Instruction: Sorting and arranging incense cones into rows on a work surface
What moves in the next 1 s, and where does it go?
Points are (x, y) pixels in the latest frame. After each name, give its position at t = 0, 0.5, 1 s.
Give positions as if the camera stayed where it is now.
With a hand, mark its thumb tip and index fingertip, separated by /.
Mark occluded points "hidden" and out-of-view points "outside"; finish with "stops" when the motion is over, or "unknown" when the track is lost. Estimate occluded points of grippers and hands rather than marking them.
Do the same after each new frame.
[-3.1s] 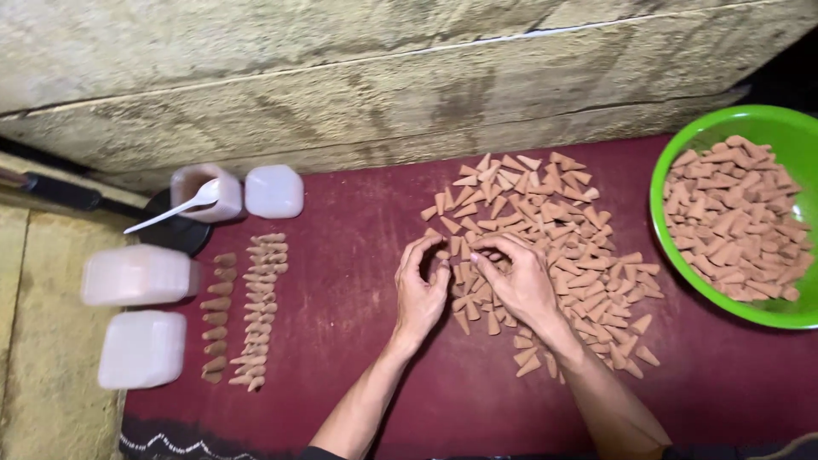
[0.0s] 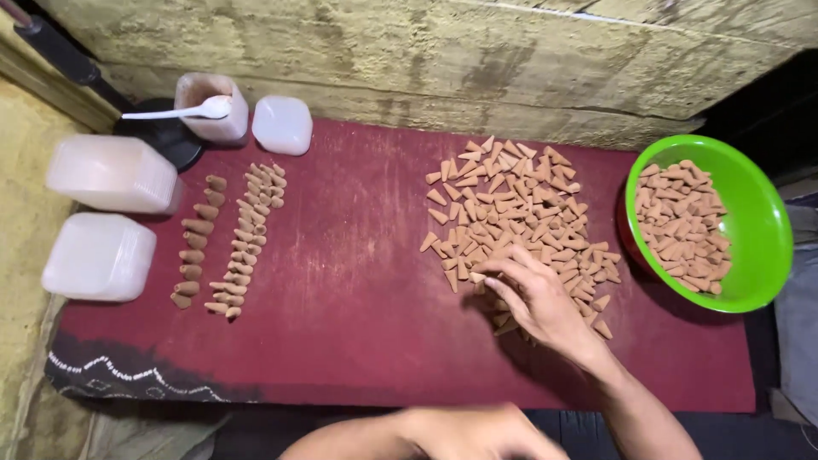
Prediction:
small brown incense cone: (477, 276) (381, 266) (313, 248)
left hand: outside (388, 287)/(381, 263) (308, 256)/(308, 245)
right hand: (487, 283)/(477, 271) (392, 270)/(380, 263) (312, 252)/(309, 243)

